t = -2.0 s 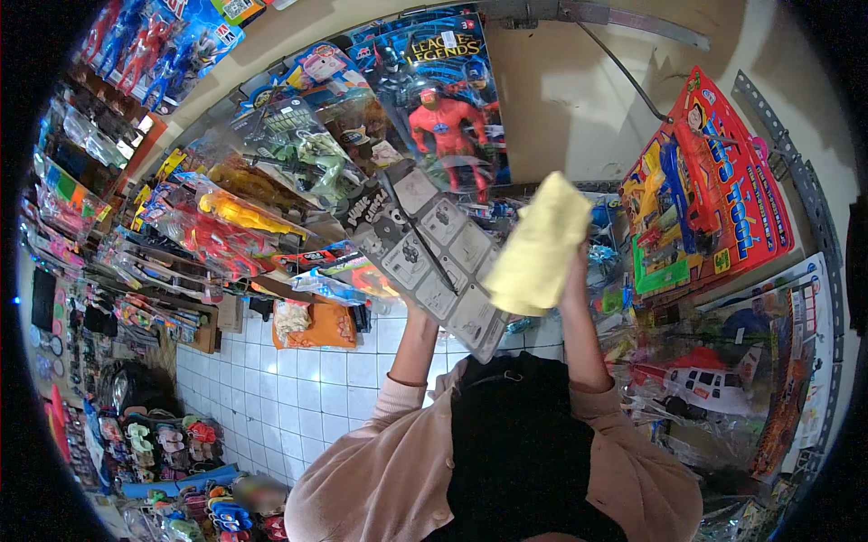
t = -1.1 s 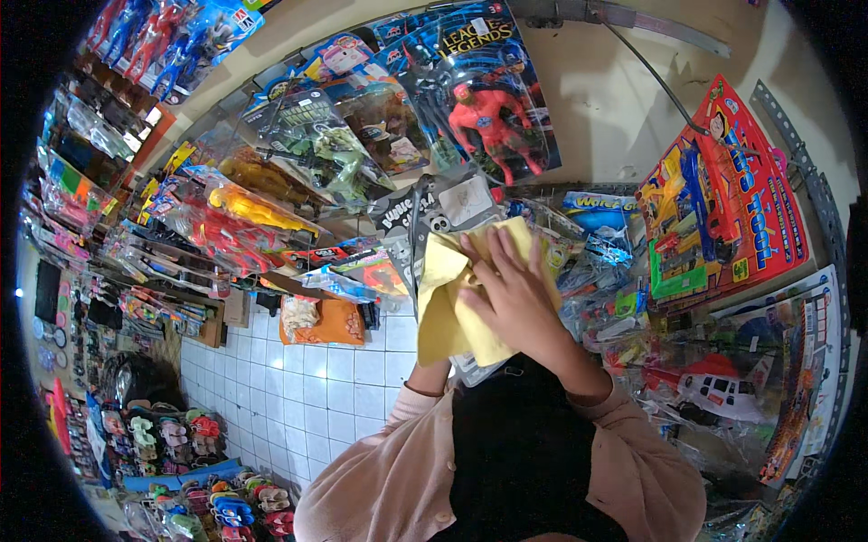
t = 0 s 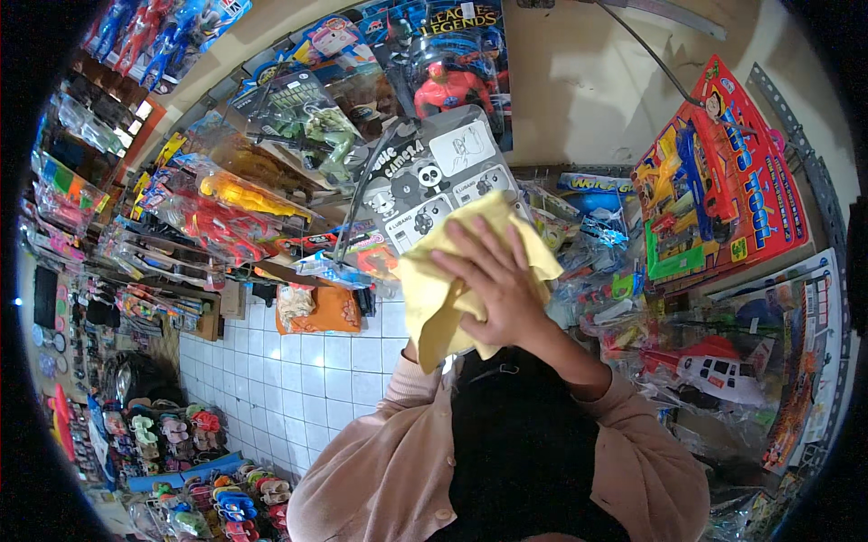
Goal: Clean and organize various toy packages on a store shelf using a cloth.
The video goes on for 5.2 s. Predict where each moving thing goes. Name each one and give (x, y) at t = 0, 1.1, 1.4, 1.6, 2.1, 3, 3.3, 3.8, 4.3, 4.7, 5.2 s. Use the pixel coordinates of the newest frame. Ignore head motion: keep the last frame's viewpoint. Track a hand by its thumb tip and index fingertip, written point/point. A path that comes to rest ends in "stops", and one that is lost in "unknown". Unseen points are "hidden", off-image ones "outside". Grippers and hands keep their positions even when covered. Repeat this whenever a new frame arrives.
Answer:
yellow cleaning cloth: (468, 278) (562, 259) (588, 255) (591, 262) (559, 261) (438, 259) (447, 262) (516, 243) (598, 260) (611, 233) (586, 244)
yellow tiger bubble camera toy package: hidden (539, 213) (555, 211) (555, 208) (514, 209) (471, 233) (440, 270) (451, 267) (484, 246) (494, 218) (534, 214)
right hand: (462, 312)/(439, 250) (563, 241)/(554, 229) (593, 231)/(581, 220) (602, 232)/(587, 216) (570, 231)/(558, 224) (444, 288)/(441, 257) (449, 288)/(451, 261) (503, 258)/(522, 224) (564, 274)/(582, 241) (620, 220)/(621, 210) (599, 210)/(588, 199)

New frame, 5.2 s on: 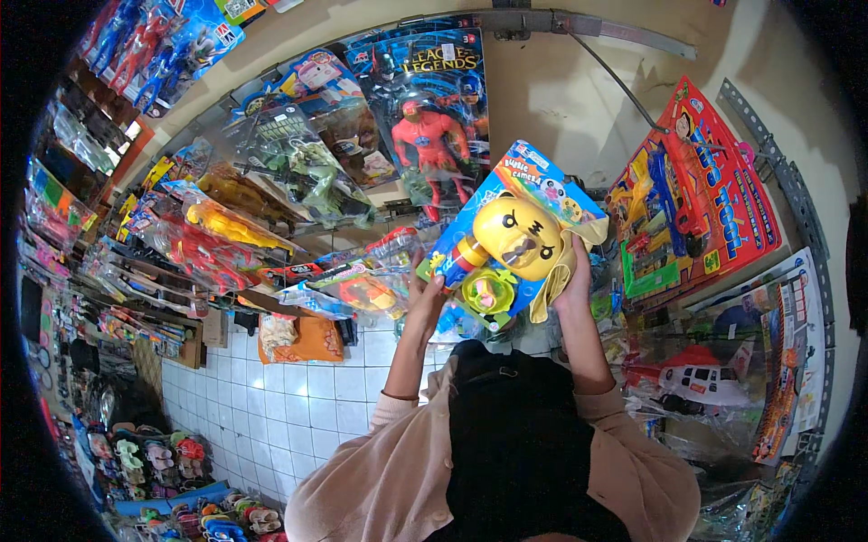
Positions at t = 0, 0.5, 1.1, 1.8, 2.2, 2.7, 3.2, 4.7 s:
yellow cleaning cloth: (563, 268) (550, 275) (481, 347) (449, 409) (450, 415) (462, 387) (561, 363) (626, 196)
yellow tiger bubble camera toy package: (511, 241) (512, 254) (447, 339) (389, 410) (382, 423) (406, 394) (458, 408) (573, 306)
left hand: (439, 276)/(423, 250) (508, 267)/(512, 225) (444, 305)/(443, 274) (354, 343)/(363, 335) (297, 337)/(309, 326) (374, 357)/(359, 361) (508, 313)/(489, 320) (628, 153)/(617, 130)
right hand: (575, 234)/(564, 224) (556, 253)/(556, 235) (480, 335)/(489, 306) (443, 401)/(450, 373) (446, 406)/(451, 381) (461, 384)/(468, 359) (575, 354)/(575, 337) (655, 157)/(651, 163)

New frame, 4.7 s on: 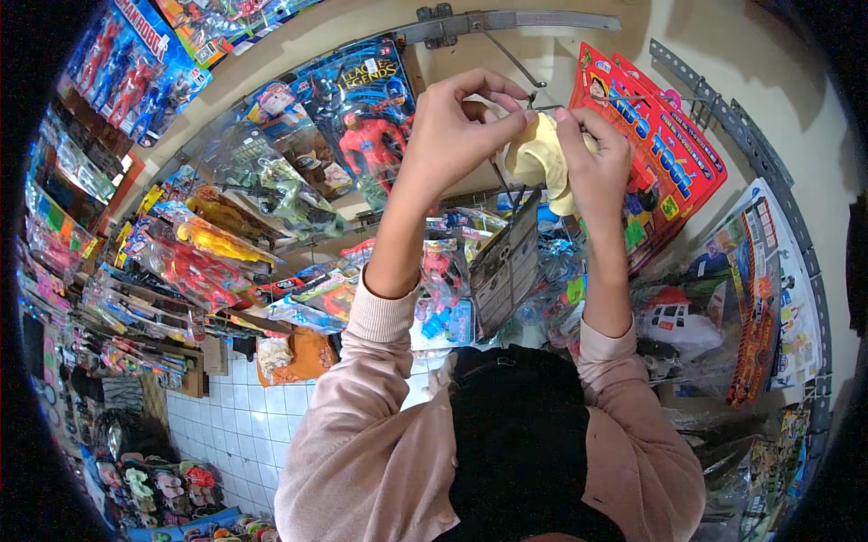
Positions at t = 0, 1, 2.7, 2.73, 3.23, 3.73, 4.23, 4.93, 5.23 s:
yellow cleaning cloth: (542, 159) (536, 167) (552, 139) (551, 138) (544, 146) (521, 267) (492, 244) (494, 187) (482, 182)
yellow tiger bubble camera toy package: (506, 268) (494, 273) (531, 254) (533, 253) (519, 236) (506, 213) (505, 201) (522, 153) (512, 144)
left hand: (527, 116)/(517, 99) (518, 126)/(496, 109) (530, 98)/(517, 89) (530, 96)/(516, 87) (516, 93)/(502, 86) (520, 94)/(523, 75) (509, 76)/(505, 60) (485, 48)/(472, 40) (481, 39)/(472, 43)
right hand: (561, 116)/(563, 124) (544, 123)/(546, 130) (559, 95)/(567, 102) (559, 94)/(567, 101) (541, 109)/(553, 115) (506, 238)/(529, 184) (486, 213)/(502, 180) (499, 147)/(509, 144) (486, 141)/(492, 141)

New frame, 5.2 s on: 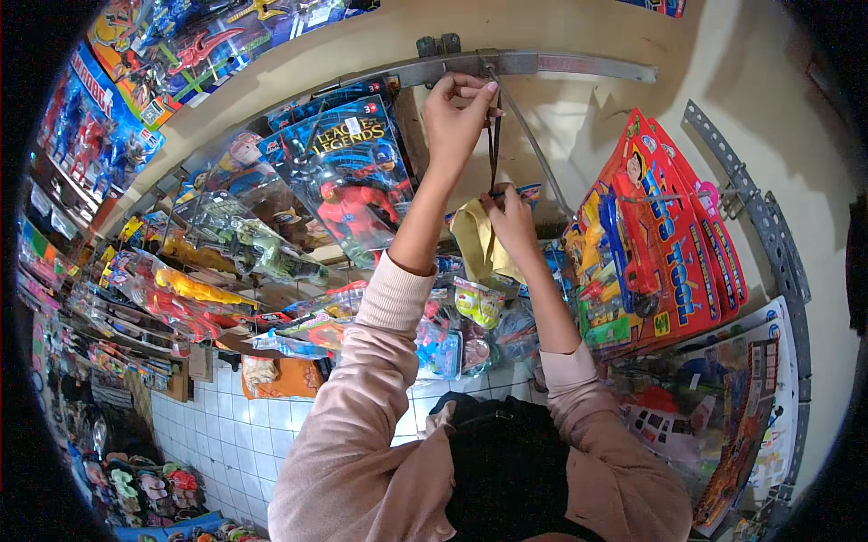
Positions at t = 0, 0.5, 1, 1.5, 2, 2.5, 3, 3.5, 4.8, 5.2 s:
yellow cleaning cloth: (479, 241) (478, 232) (483, 235) (507, 260) (522, 296) (443, 358) (359, 389) (327, 410) (338, 445) (326, 418)
yellow tiger bubble camera toy package: (515, 210) (515, 202) (503, 203) (498, 205) stops
left hand: (493, 84)/(482, 87) (486, 79)/(477, 87) (488, 139)/(482, 131) (474, 195)/(472, 180) (481, 256)/(480, 232) (421, 358)/(429, 343) (320, 383)/(339, 375) (303, 417)/(317, 404) (320, 423)/(343, 416) (293, 417)/(312, 402)
right hand: (487, 196)/(493, 194) (485, 190)/(497, 188) (492, 202)/(505, 177) (523, 225)/(528, 215) (554, 266)/(550, 263) (497, 318)/(481, 304) (443, 403)/(405, 387) (357, 450)/(363, 421) (337, 444)/(334, 425) (359, 443)/(352, 428)

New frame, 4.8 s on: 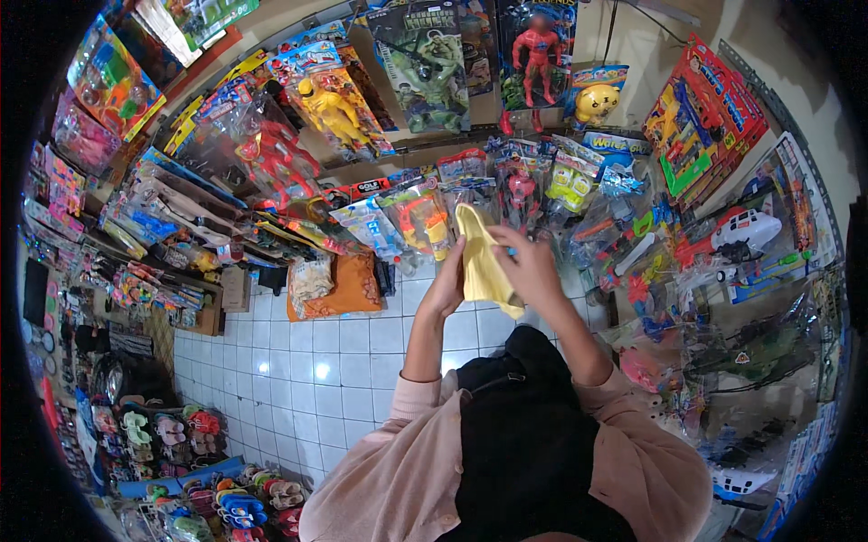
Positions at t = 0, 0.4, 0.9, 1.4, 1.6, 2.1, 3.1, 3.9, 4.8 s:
yellow cleaning cloth: (484, 264) (474, 235) (471, 258) (489, 258) (504, 262) (514, 260) (529, 251) (540, 288) (520, 301)
left hand: (465, 242)/(482, 243) (438, 232)/(454, 224) (416, 244)/(442, 227) (432, 267)/(426, 231) (428, 261)/(426, 237) (446, 242)/(455, 233) (529, 221)/(518, 212) (510, 280)/(506, 277) (498, 303)/(499, 305)
right hand: (495, 250)/(494, 229) (529, 236)/(522, 219) (549, 232)/(499, 227) (550, 264)/(537, 232) (555, 276)/(547, 236) (551, 279)/(548, 243) (528, 248)/(521, 225) (568, 278)/(557, 278) (541, 289)/(537, 289)

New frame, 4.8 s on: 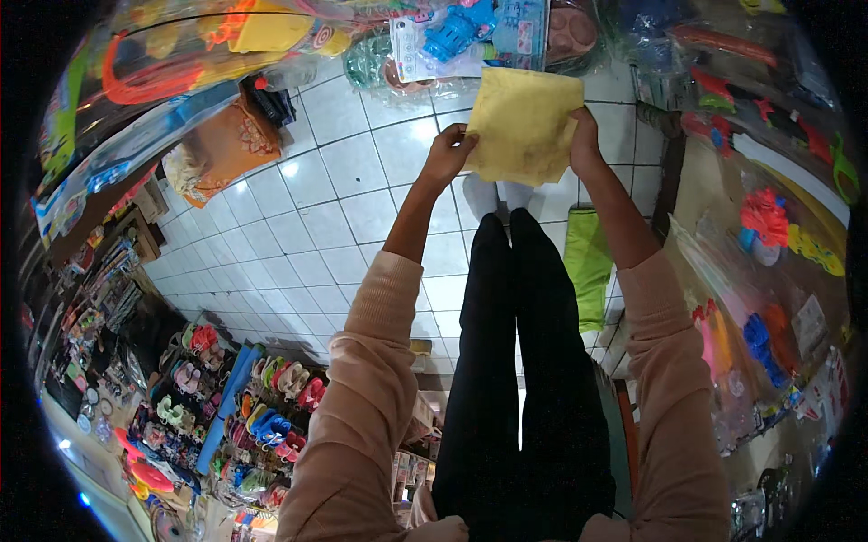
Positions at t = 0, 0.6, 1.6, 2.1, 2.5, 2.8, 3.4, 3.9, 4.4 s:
yellow cleaning cloth: (523, 126) (533, 141) (540, 169) (597, 293) (663, 487) outside hidden hidden hidden
blue bubble gun toy package: (468, 37) (460, 32) (477, 56) hidden hidden hidden hidden hidden hidden
left hand: (474, 136)/(476, 134) (445, 83)/(419, 60) (459, 109)/(445, 61) (457, 217)/(470, 71) unknown
right hand: (570, 105)/(559, 98) (516, 91)/(555, 68) (531, 122)/(567, 109) (618, 231)/(663, 199) (741, 466)/(828, 391) unknown

